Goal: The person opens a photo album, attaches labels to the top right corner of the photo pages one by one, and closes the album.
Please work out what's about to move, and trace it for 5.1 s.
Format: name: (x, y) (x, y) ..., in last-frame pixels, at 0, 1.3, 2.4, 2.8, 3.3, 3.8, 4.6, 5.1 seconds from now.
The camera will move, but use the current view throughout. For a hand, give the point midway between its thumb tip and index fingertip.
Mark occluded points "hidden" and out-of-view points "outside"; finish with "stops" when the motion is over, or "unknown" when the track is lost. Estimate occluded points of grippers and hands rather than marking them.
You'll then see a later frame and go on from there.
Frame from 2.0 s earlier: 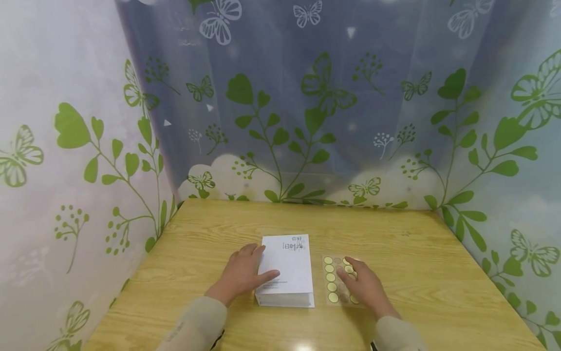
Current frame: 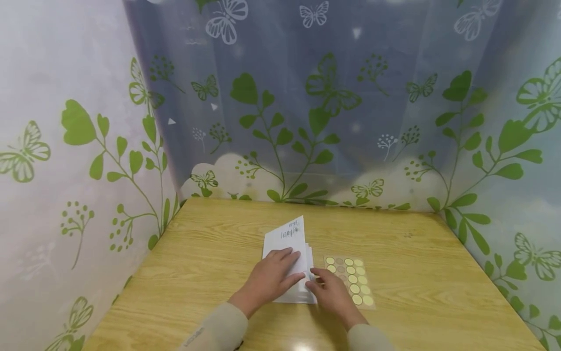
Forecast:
white photo album: (289, 265) (280, 265) (268, 265) (263, 265) stops
left hand: (300, 259) (250, 239) (211, 254) (208, 267) (232, 267) (275, 267) (280, 269) (273, 265)

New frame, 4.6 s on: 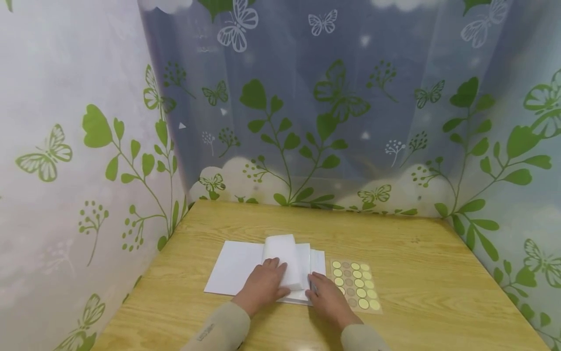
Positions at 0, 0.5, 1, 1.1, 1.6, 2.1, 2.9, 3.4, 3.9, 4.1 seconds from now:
left hand: (287, 272) (280, 267) (271, 263) (269, 262) (257, 256) (234, 258) (271, 272) (290, 278) stops

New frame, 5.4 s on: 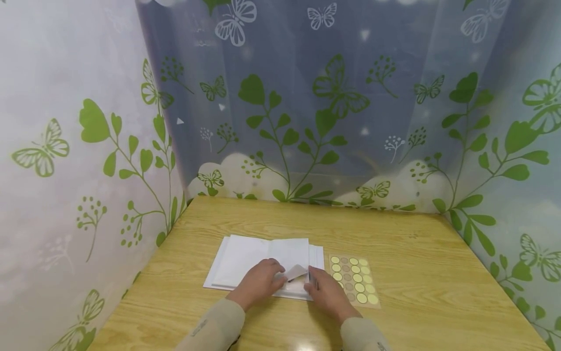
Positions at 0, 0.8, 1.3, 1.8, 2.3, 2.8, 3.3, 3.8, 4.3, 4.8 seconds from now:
white photo album: (266, 266) (265, 267) (266, 267) (266, 267) (266, 267) (266, 267) (266, 267) (267, 267) (271, 269) (282, 274)
left hand: (284, 270) (270, 260) (266, 257) (258, 256) (249, 257) (232, 252) (243, 246) (247, 262) (249, 267) (260, 273)

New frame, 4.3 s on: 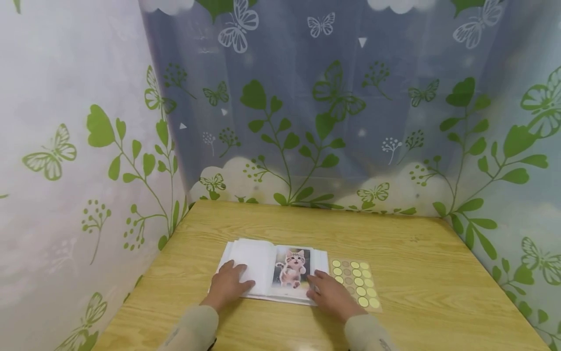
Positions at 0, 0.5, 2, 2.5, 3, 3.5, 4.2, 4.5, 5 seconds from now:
white photo album: (272, 272) (283, 277) (299, 283) stops
sheet of round gold stickers: (355, 285) (355, 285) (355, 285) (355, 285) (355, 285) (355, 285) (355, 285) (385, 294) (382, 289)
left hand: (250, 270) (261, 276) (263, 281) (280, 264) (329, 271) (368, 288) (368, 297) (370, 298) (367, 288)
right hand: (307, 279) (320, 284) (337, 290) (373, 275) (396, 276) (394, 279) (394, 288) (393, 288) (387, 284)

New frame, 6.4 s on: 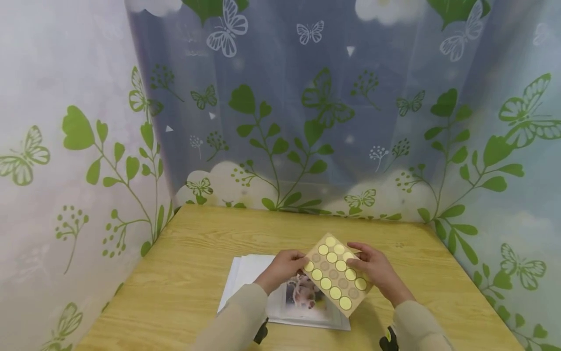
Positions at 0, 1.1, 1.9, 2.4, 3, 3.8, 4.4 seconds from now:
sheet of round gold stickers: (337, 274) (307, 260) (303, 256) (305, 262) (307, 267) stops
left hand: (308, 257) (295, 257) (297, 260) (296, 267) (297, 271) stops
right hand: (345, 247) (320, 249) (302, 258) (299, 264) (299, 267) (299, 268) (307, 265)

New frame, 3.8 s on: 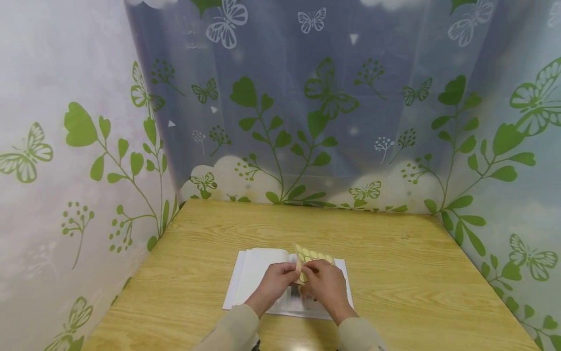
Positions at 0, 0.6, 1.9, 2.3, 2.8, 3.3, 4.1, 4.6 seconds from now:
sheet of round gold stickers: (310, 261) (310, 262) (262, 243) (227, 242) (219, 249) stops
round gold sticker: (302, 266) (310, 263) (329, 263) (331, 265) (330, 266) (332, 267) (334, 264) (337, 261)
left hand: (300, 266) (301, 265) (250, 241) (215, 245) (203, 252) (243, 246) (304, 280) (304, 286)
right hand: (303, 262) (311, 259) (332, 259) (333, 261) (333, 261) (334, 262) (336, 258) (336, 254)

